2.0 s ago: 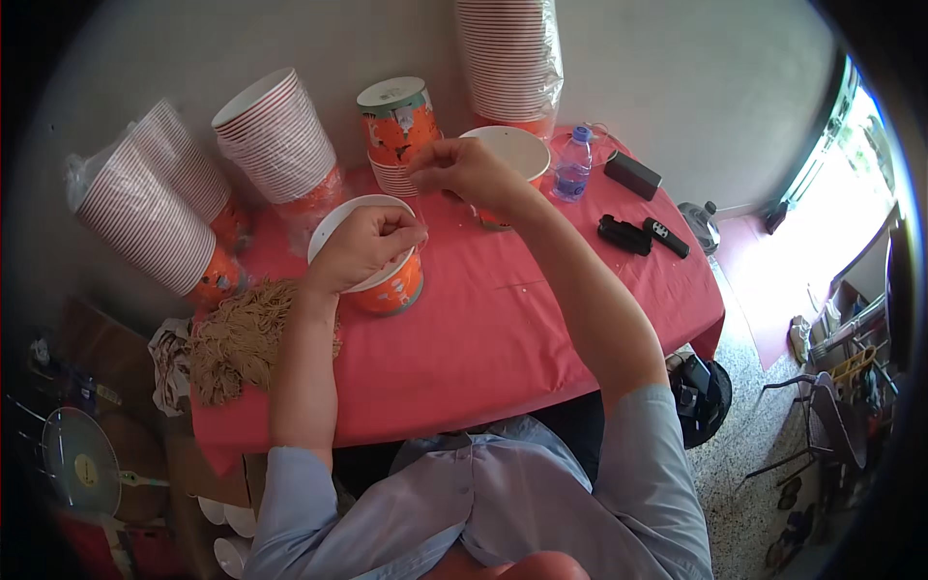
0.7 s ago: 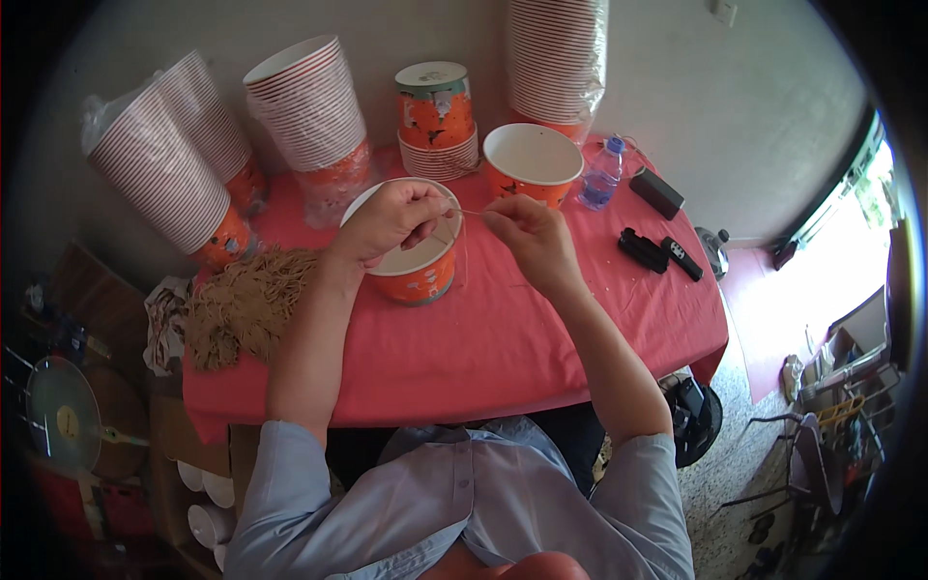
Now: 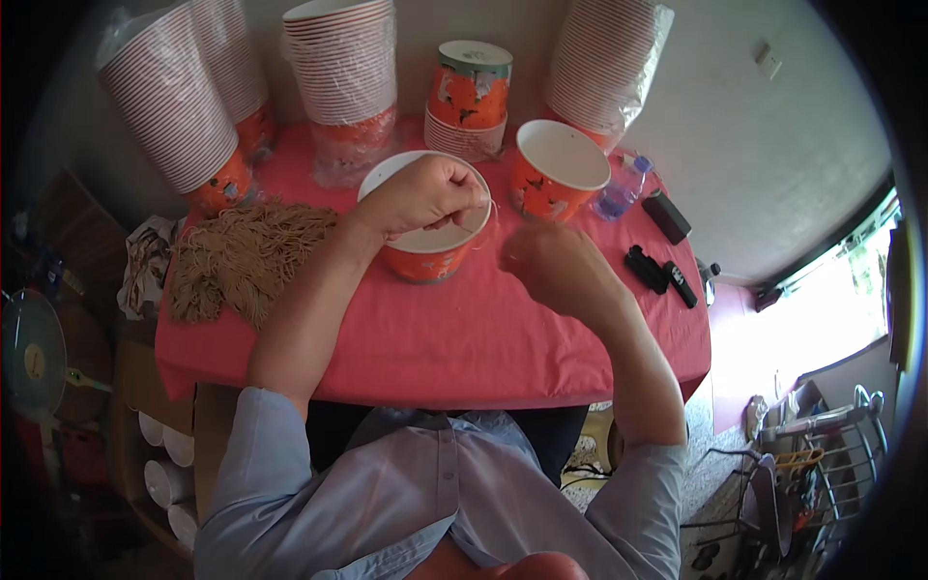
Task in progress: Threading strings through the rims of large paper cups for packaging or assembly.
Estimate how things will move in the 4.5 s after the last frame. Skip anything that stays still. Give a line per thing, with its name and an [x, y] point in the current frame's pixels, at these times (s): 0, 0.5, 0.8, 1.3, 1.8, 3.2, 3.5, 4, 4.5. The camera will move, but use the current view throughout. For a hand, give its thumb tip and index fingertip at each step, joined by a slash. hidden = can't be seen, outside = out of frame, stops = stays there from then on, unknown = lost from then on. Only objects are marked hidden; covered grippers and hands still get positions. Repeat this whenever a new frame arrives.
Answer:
piece of tan twine: [493, 212] [488, 202] [488, 197] [480, 211] [484, 220] [472, 220] [472, 222] [477, 225] [484, 236]
left hand: [483, 197]/[475, 212] [487, 204]/[485, 213] [481, 201]/[483, 208] [470, 192]/[467, 214] [471, 217]/[461, 234] [473, 200]/[463, 223] [474, 197]/[463, 221] [478, 205]/[467, 228] [491, 219]/[483, 236]
right hand: [521, 251]/[516, 249] [493, 195]/[491, 194] [499, 191]/[491, 190] [491, 220]/[493, 212] [496, 216]/[509, 206] [480, 232]/[480, 214] [485, 234]/[478, 218] [487, 228]/[480, 221] [494, 238]/[486, 237]

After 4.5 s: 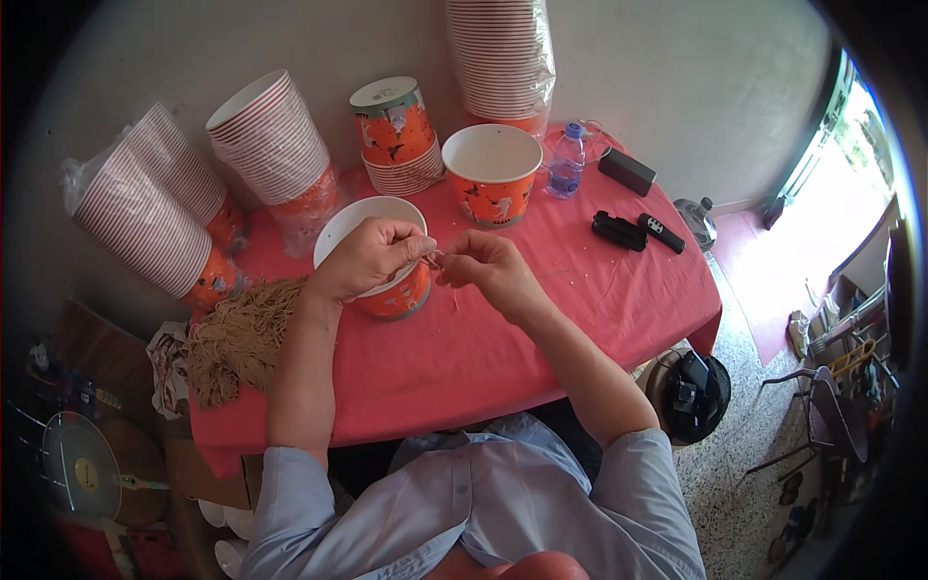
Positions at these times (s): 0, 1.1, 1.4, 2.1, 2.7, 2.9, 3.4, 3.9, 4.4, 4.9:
orange paper bucket: [384, 275] [384, 275] [384, 275] [384, 275] [384, 275] [384, 275] [371, 255] [370, 251] [378, 257] [381, 264]
piece of tan twine: [435, 258] [433, 256] [433, 257] [418, 267] [434, 248] [449, 258] [461, 242] [463, 237] [437, 217] [427, 210]
left hand: [432, 241]/[434, 258] [426, 237]/[428, 246] [427, 237]/[427, 247] [421, 224]/[423, 234] [406, 213]/[404, 212] [448, 257]/[449, 236] [447, 256]/[444, 251] [458, 258]/[458, 241] [440, 247]/[438, 241] [430, 231]/[430, 221]
right hand: [446, 256]/[441, 258] [437, 270]/[434, 282] [438, 270]/[434, 280] [433, 278]/[430, 289] [456, 266]/[454, 277] [459, 258]/[456, 268] [485, 246]/[473, 241] [472, 233]/[464, 229] [447, 206]/[436, 206] [431, 190]/[419, 191]

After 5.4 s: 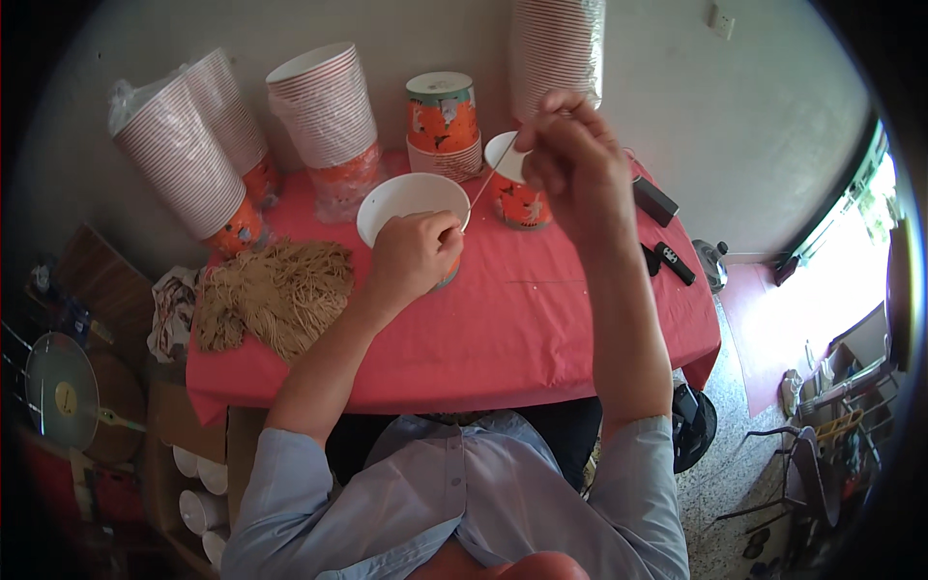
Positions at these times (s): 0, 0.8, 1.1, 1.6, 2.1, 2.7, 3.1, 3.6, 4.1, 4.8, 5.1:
piece of tan twine: [492, 174] [480, 171] [507, 154] [551, 155] [502, 224] [416, 197] [410, 204] [402, 207] [398, 212] [405, 199] [401, 172]
left hand: [456, 230]/[451, 233] [465, 235]/[458, 241] [466, 233]/[458, 239] [466, 233]/[459, 237] [477, 232]/[465, 240] [397, 197]/[409, 196] [395, 202]/[410, 199] [392, 203]/[408, 200] [395, 211]/[409, 205] [326, 174]/[331, 173] [393, 152]/[401, 141]
right hand: [546, 118]/[540, 105] [530, 89]/[503, 60] [557, 73]/[543, 64] [673, 54]/[657, 48] [447, 166]/[445, 167] [428, 195]/[431, 197] [420, 198]/[425, 204] [411, 201]/[415, 206] [407, 205]/[410, 211] [417, 184]/[417, 180] [393, 163]/[400, 174]

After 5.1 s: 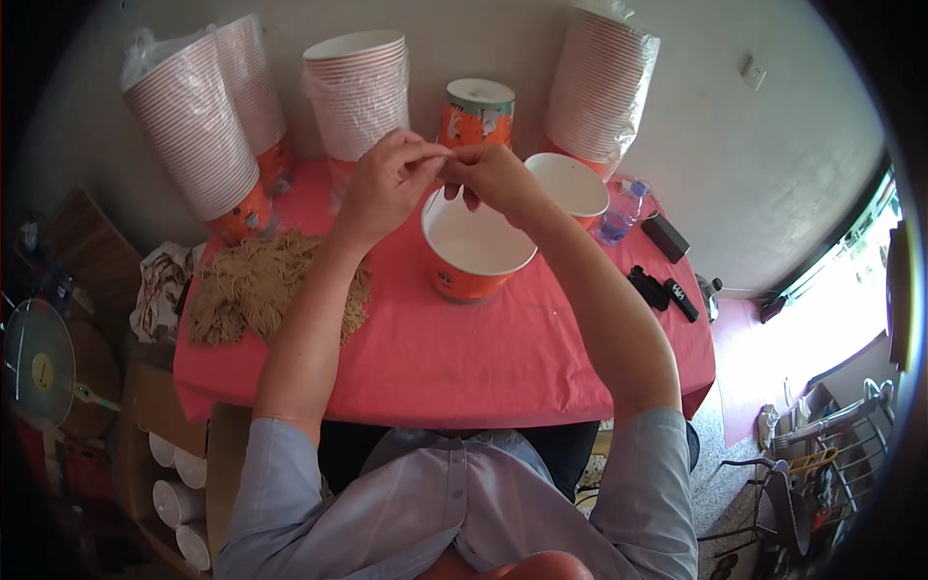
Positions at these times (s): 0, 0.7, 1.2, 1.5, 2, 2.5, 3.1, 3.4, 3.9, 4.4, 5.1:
piece of tan twine: [439, 181] [447, 200] [465, 184] [455, 206] [465, 193] [452, 197] [452, 200] [458, 198] [456, 199] [451, 201] [448, 213]
left hand: [435, 159]/[444, 149] [442, 185]/[441, 195] [451, 202]/[448, 213] [452, 198]/[451, 209] [450, 197]/[450, 208] [444, 194]/[441, 205] [451, 196]/[451, 205] [448, 196]/[451, 202] [447, 196]/[443, 210] [450, 196]/[451, 208] [446, 189]/[451, 205]
right hand: [432, 170]/[436, 182] [472, 195]/[459, 183] [479, 180]/[479, 169] [463, 209]/[469, 201] [487, 189]/[486, 184] [503, 204]/[504, 203] [458, 188]/[458, 181] [471, 179]/[474, 174] [485, 202]/[483, 195] [455, 192]/[454, 186] [461, 205]/[463, 206]

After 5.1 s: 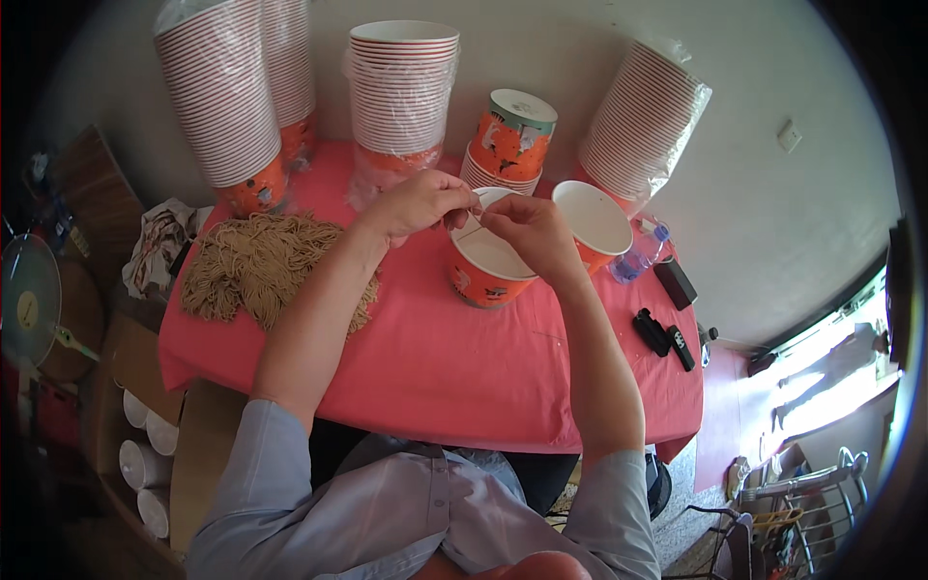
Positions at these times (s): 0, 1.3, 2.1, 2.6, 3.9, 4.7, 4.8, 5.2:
piece of tan twine: [473, 225] [483, 236] [484, 237] [483, 239] [485, 241] [477, 236] [479, 237] [487, 238]
left hand: [476, 200]/[477, 217] [472, 231]/[471, 242] [475, 234]/[476, 242] [475, 237]/[479, 240] [477, 237]/[477, 241] [479, 223]/[477, 228] [481, 223]/[478, 228] [480, 231]/[468, 229]
right hand: [488, 220]/[489, 220] [501, 238]/[498, 228] [498, 237]/[495, 227] [501, 235]/[496, 232] [494, 243]/[492, 237] stops

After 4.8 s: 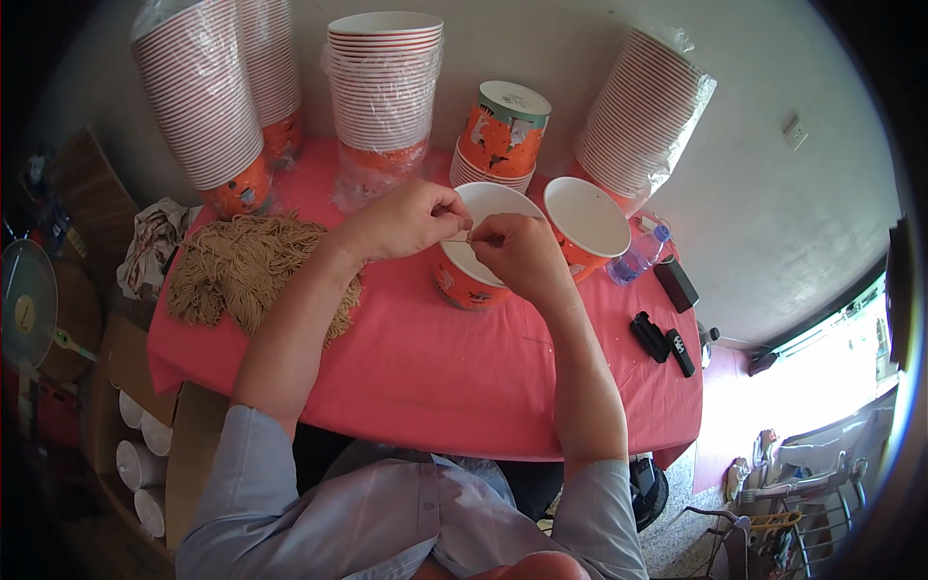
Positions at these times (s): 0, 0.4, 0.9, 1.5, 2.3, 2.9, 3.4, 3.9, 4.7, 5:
piece of tan twine: [464, 238] [473, 238] [461, 238] [463, 232] [474, 227] [493, 197] [453, 219] stops
left hand: [465, 223]/[463, 228] [465, 231]/[453, 229] [461, 227]/[457, 226] [465, 213]/[455, 221] [466, 229]/[461, 224] [430, 212]/[425, 208] [440, 214]/[442, 211] [443, 215]/[447, 216] [444, 222]/[450, 224] [434, 217]/[442, 223]
right hand: [483, 241]/[477, 239] [481, 242]/[478, 239] [479, 241]/[475, 240] [484, 243]/[480, 242] [484, 218]/[482, 211] [563, 190]/[560, 181] [465, 231]/[458, 204] [466, 219]/[464, 224] stops

